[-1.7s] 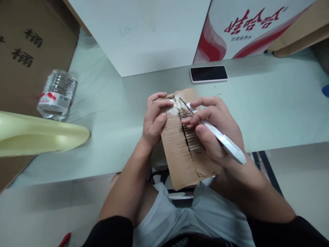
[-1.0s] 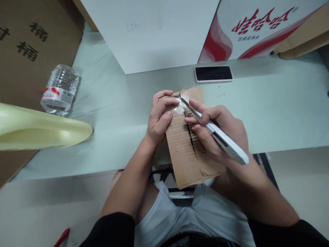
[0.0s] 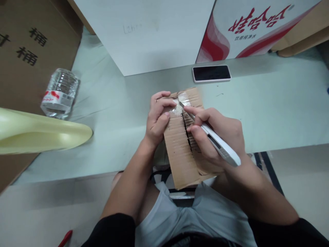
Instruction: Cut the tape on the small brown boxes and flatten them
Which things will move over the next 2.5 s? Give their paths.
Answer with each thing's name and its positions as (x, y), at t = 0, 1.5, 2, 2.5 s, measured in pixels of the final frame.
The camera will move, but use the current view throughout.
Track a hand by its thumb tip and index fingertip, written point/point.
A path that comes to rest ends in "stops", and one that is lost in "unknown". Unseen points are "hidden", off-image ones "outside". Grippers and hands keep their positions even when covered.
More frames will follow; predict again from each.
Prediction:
small brown cardboard box: (187, 141) (185, 136) (182, 122) (179, 110)
white utility knife: (213, 137) hidden (208, 114) (240, 117)
left hand: (170, 117)/(177, 108) (162, 112)/(164, 99) unknown

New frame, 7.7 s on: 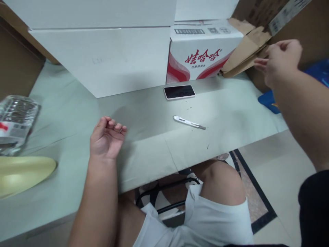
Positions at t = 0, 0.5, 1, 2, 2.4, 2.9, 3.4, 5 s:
small brown cardboard box: (39, 45) (39, 45) (42, 62) (131, 149) (122, 147) (131, 134) (135, 136) (162, 114)
left hand: (103, 118)/(105, 120) (65, 127)/(65, 132) (1, 146)/(33, 142) (42, 136)/(38, 129) (56, 136)/(63, 143) (59, 145)/(67, 141) (76, 134)/(70, 130) unknown
right hand: (272, 48)/(267, 40) (187, 66)/(187, 66) (4, 92)/(2, 93) (162, 176)/(162, 191) (174, 151)/(166, 149) (170, 144)/(166, 129) (166, 146)/(161, 139) (181, 143)/(171, 125)

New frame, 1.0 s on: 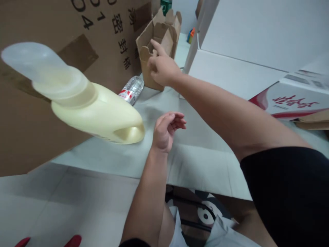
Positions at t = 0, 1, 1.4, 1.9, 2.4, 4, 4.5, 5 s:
small brown cardboard box: (154, 56) (191, 147) (184, 142) (191, 134) (191, 137) (224, 130) (210, 135) (212, 136)
left hand: (177, 112)/(181, 116) (206, 118)/(209, 113) (210, 121)/(209, 127) (206, 128)/(212, 127) (207, 123)/(201, 118) unknown
right hand: (151, 73)/(150, 73) (273, 191)/(269, 204) (271, 174)/(285, 171) (265, 165)/(273, 152) (256, 165)/(259, 158) (291, 172)/(277, 150) (263, 167)/(254, 149) (262, 168)/(254, 154)

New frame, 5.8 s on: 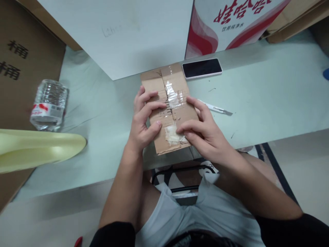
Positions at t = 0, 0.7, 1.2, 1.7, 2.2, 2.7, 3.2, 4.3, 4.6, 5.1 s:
white utility knife: (216, 109) (216, 109) (207, 105) (258, 73) (252, 106) (242, 162) (232, 160) (247, 162) (236, 161) (234, 160)
right hand: (184, 133)/(176, 133) (183, 134)/(177, 135) (213, 109)/(211, 101) (234, 88)/(229, 83) unknown

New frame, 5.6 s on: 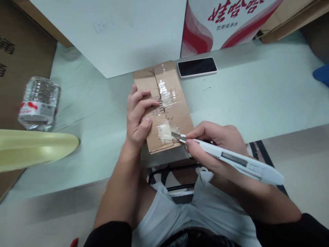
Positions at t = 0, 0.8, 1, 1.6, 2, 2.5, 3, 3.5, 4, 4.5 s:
white utility knife: (230, 159) (241, 192) (240, 192) (229, 198) (225, 197) (228, 195) (224, 190) (228, 188) (242, 190) (253, 179)
left hand: (153, 122)/(159, 105) (156, 122)/(158, 105) (165, 131)/(160, 102) (171, 131)/(169, 125) (166, 131)/(170, 128) (167, 132)/(172, 130) (168, 132)/(173, 129) (168, 131)/(174, 127) (166, 131)/(174, 118) (160, 130)/(170, 118)
right hand: (188, 142)/(188, 148) (197, 149)/(196, 159) (196, 152)/(188, 156) (185, 143)/(189, 154) (184, 143)/(188, 153) (183, 143)/(189, 151) (182, 142)/(186, 151) (183, 143)/(185, 151) (193, 146)/(197, 159) (198, 144)/(207, 154)

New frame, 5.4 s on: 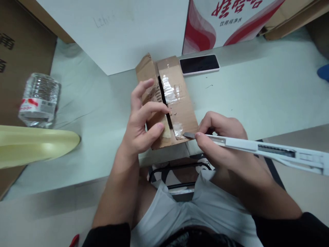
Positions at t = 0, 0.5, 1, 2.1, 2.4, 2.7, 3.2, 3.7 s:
small brown cardboard box: (167, 102) (166, 100) (166, 102) (153, 93) (147, 91) (148, 86) (165, 87) (162, 87)
white utility knife: (260, 149) hidden hidden (204, 104) (200, 103) (220, 110) stops
left hand: (162, 127)/(168, 113) (160, 124)/(165, 113) (166, 126)/(165, 116) (125, 120)/(131, 105) (120, 108)/(117, 105) (120, 104)/(110, 93) (140, 109)/(139, 105) (138, 110)/(132, 102)
right hand: (197, 134)/(206, 143) (191, 126)/(201, 131) (187, 130)/(197, 136) (202, 113)/(203, 107) (203, 113)/(203, 104) (188, 117)/(185, 115) (185, 117)/(191, 93) (185, 113)/(199, 87)

